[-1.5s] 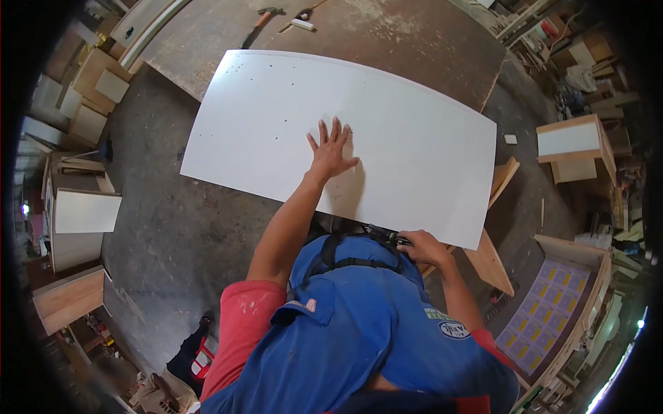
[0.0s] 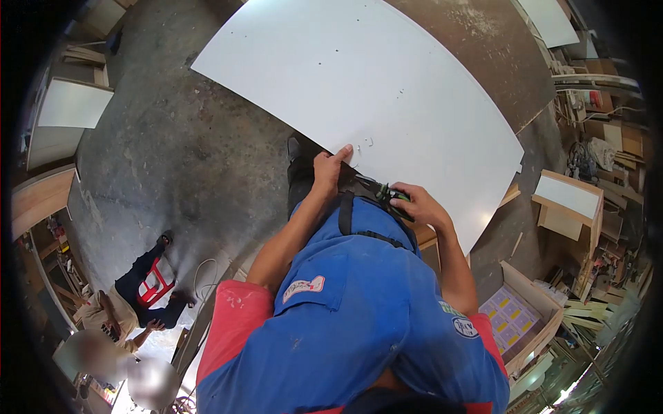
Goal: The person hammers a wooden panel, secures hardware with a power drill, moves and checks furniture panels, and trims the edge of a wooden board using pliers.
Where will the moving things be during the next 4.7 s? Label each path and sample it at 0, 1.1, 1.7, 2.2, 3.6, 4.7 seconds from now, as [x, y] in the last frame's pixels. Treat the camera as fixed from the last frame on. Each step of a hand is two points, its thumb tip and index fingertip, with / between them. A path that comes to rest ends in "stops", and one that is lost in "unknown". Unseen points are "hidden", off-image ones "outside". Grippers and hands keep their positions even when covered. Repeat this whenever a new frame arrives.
white laminated wooden panel: [373, 109] [385, 93] [385, 93] [385, 93] [377, 95] [346, 85]
green and black pliers: [381, 191] [398, 147] stops
orange and black claw hammer: outside outside outside outside [375, 198] [343, 182]
left hand: [351, 143]/[345, 149] [341, 157]/[346, 149] [296, 25]/[301, 13] outside [335, 148]/[341, 155] [337, 141]/[343, 144]
right hand: [392, 195]/[390, 188] [358, 166]/[361, 150] [352, 143]/[358, 143] [348, 152]/[357, 152] [363, 206]/[363, 211] [338, 191]/[341, 195]

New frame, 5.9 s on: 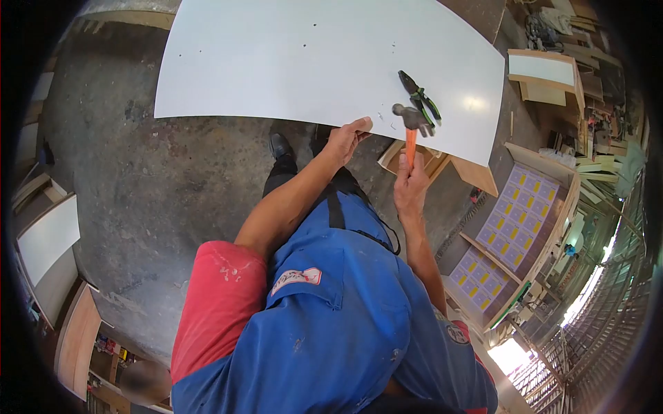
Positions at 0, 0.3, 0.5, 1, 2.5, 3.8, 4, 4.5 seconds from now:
green and black pliers: [417, 95] [417, 95] [417, 95] [417, 95] [417, 95] [399, 123] [399, 120] [401, 116]
orange and black claw hammer: [410, 143] [414, 143] [401, 143] [408, 149] [389, 139] [305, 77] stops
left hand: [367, 115]/[368, 112] [366, 114]/[368, 112] [366, 114]/[367, 112] [366, 114]/[368, 114] [374, 141]/[385, 148] [370, 127]/[369, 102] [373, 133]/[372, 104] [375, 132]/[381, 105]
right hand: [405, 152]/[405, 153] [405, 152]/[405, 155] [399, 152]/[399, 156] [402, 153]/[403, 158] [388, 152]/[383, 157] [418, 127]/[405, 120] [419, 121]/[405, 119] [419, 135]/[417, 109]

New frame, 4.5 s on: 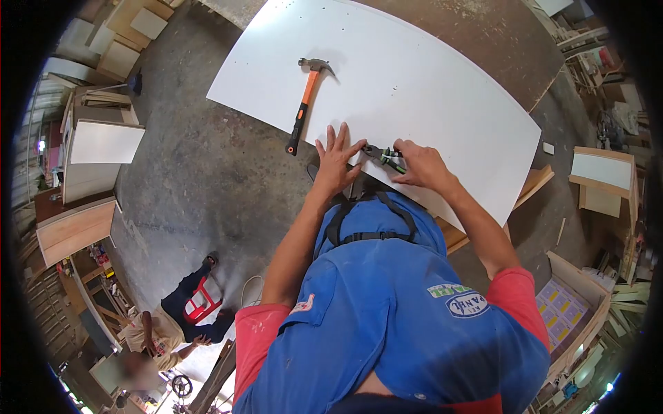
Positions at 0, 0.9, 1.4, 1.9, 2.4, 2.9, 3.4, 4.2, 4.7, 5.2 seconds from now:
green and black pliers: [385, 156] [386, 156] [384, 154] [385, 158] [389, 193] [406, 172] [396, 168] [381, 164] stops
left hand: [356, 165]/[366, 140] [357, 164]/[354, 130] [359, 166]/[354, 132] [358, 165]/[355, 131] [371, 155]/[353, 124] [354, 175]/[357, 163] [342, 184]/[347, 161] [371, 169]/[378, 169] [347, 166]/[345, 160] [351, 175]/[346, 145]
right hand: [394, 176]/[400, 151] [402, 172]/[400, 169] [404, 168]/[404, 156] [399, 174]/[397, 167] [412, 197]/[400, 185] [419, 187]/[417, 179] [406, 186]/[394, 177] [385, 172]/[391, 165] [396, 185]/[399, 165] [399, 181]/[393, 176]

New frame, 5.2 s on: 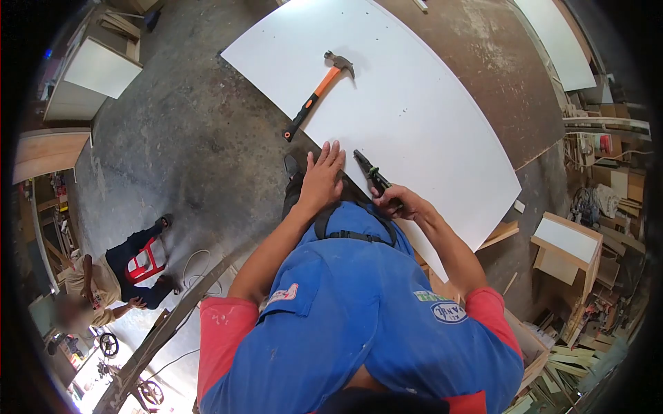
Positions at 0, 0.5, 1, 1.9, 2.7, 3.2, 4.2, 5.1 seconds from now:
green and black pliers: [374, 174] [374, 172] [373, 175] [340, 189] [350, 180] [347, 196] [322, 85] [252, 49]
orange and black claw hammer: [318, 91] [318, 91] [318, 91] [318, 91] [318, 91] [318, 91] [318, 91] outside
left hand: [338, 177]/[343, 148] [335, 180]/[343, 150] [339, 182]/[345, 149] [310, 158]/[324, 157] [327, 158]/[332, 148] [329, 166]/[339, 158] [212, 82]/[219, 75] outside
right hand: [383, 197]/[379, 191] [385, 194]/[387, 173] [388, 190]/[376, 180] [363, 206]/[356, 186] [357, 205]/[355, 198] [344, 210]/[349, 200] [309, 92]/[325, 87] [239, 49]/[247, 52]

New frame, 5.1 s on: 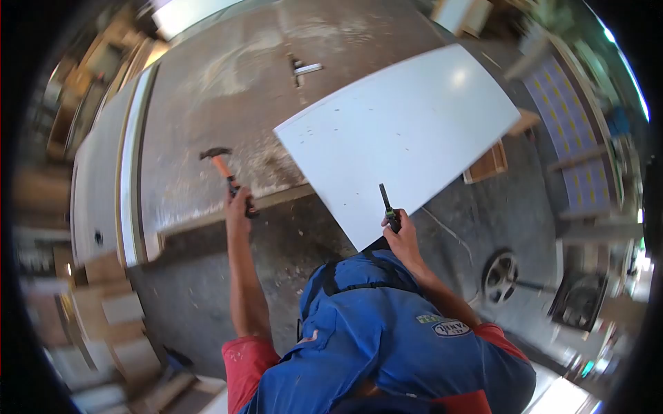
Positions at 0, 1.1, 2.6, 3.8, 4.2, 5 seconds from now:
white laminated wooden panel: [394, 135] [391, 118] [398, 64] [405, 47] [405, 51] [406, 54]
green and black pliers: [390, 210] [495, 244] [528, 115] [507, 63] [510, 61] [516, 60]
left hand: [245, 184]/[240, 184] [438, 183]/[435, 157] [440, 20]/[436, 7] [503, 18]/[487, 2] stops
right hand: [386, 223]/[389, 216] [492, 252]/[493, 251] [528, 116]/[524, 112] [512, 75]/[509, 62] [515, 68]/[511, 64] [523, 67]/[516, 66]

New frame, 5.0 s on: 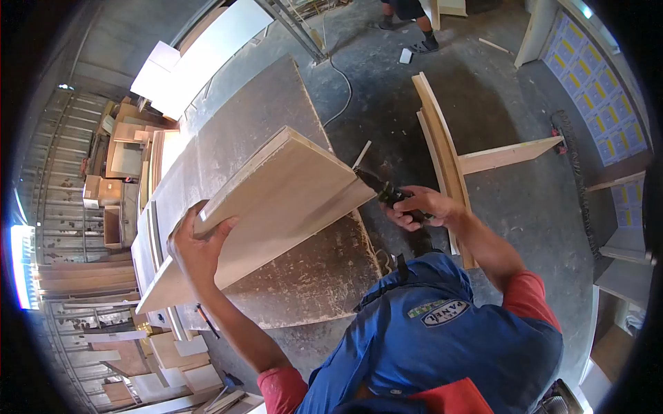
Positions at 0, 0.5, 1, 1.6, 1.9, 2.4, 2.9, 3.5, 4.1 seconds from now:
right hand: [401, 206]/[387, 206] [389, 218]/[388, 198] [390, 222]/[390, 203] [405, 208]/[389, 207] [399, 215]/[391, 207] [388, 227]/[379, 214] [395, 223]/[384, 215] [409, 207]/[388, 210] [398, 214]/[393, 205]

